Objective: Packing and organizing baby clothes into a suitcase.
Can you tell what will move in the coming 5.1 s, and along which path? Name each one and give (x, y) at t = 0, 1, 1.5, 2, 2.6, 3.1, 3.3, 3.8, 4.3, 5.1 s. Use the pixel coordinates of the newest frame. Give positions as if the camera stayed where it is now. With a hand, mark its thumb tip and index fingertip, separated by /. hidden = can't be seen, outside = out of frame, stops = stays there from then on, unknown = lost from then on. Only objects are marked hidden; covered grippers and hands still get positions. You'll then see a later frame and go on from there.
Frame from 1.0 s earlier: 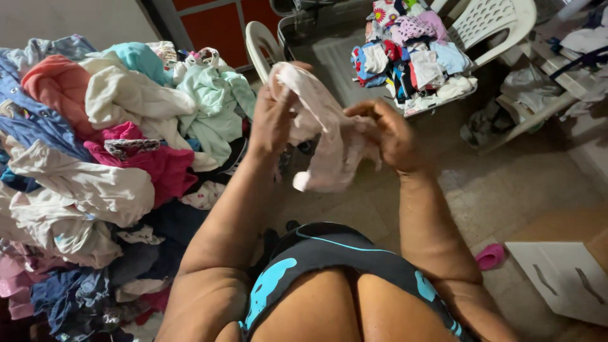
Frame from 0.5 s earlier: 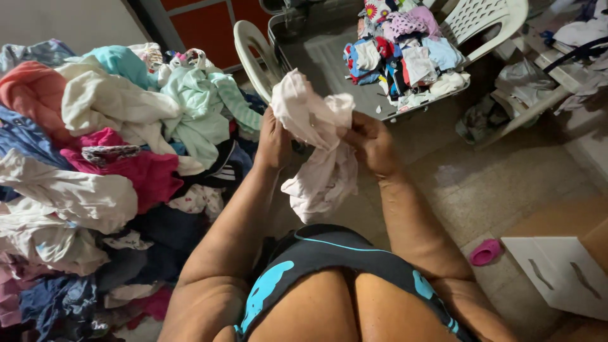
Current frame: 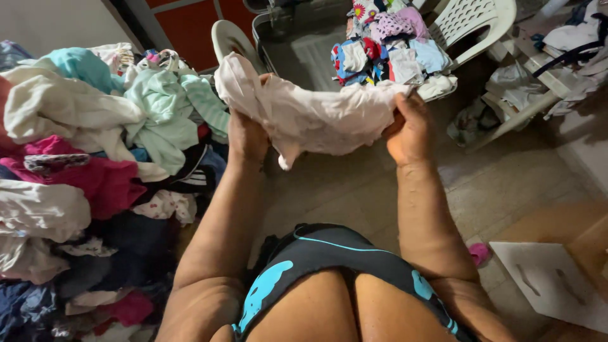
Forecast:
pale pink baby garment: (313, 114) (387, 103) (386, 131) (375, 112) (384, 87) (395, 93) (393, 79) (406, 45) (453, 0) outside
left hand: (229, 95)/(265, 78) (320, 87)/(325, 76) (335, 115)/(342, 113) (379, 124)/(380, 109) (380, 81)/(384, 75) (377, 77)/(387, 86) (384, 81)/(385, 80) (402, 33)/(402, 34) (437, 1)/outside outside
right hand: (403, 98)/(390, 87) (472, 90)/(463, 74) (438, 114)/(433, 108) (387, 147)/(385, 119) (405, 123)/(403, 102) (424, 76)/(419, 71) (419, 60)/(416, 60) (442, 17)/(452, 1) outside outside

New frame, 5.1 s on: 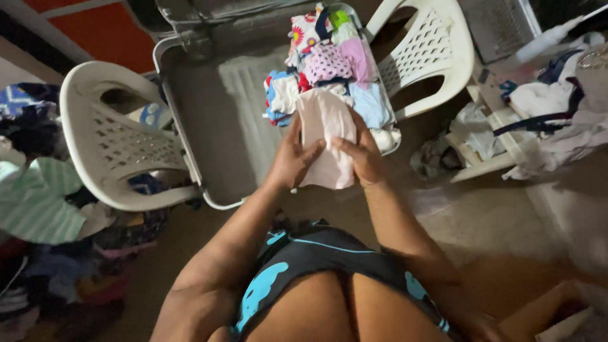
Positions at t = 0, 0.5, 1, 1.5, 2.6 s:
pale pink baby garment: (328, 135) (311, 77) (350, 10) (342, 12) (338, 10)
left hand: (323, 145)/(307, 108) (312, 86)/(286, 50) (335, 34)/(321, 13) (336, 20)/(323, 1) (328, 27)/(314, 11)
right hand: (337, 142)/(343, 106) (313, 82)/(326, 49) (354, 13)/outside (348, 8)/outside (331, 32)/(330, 11)

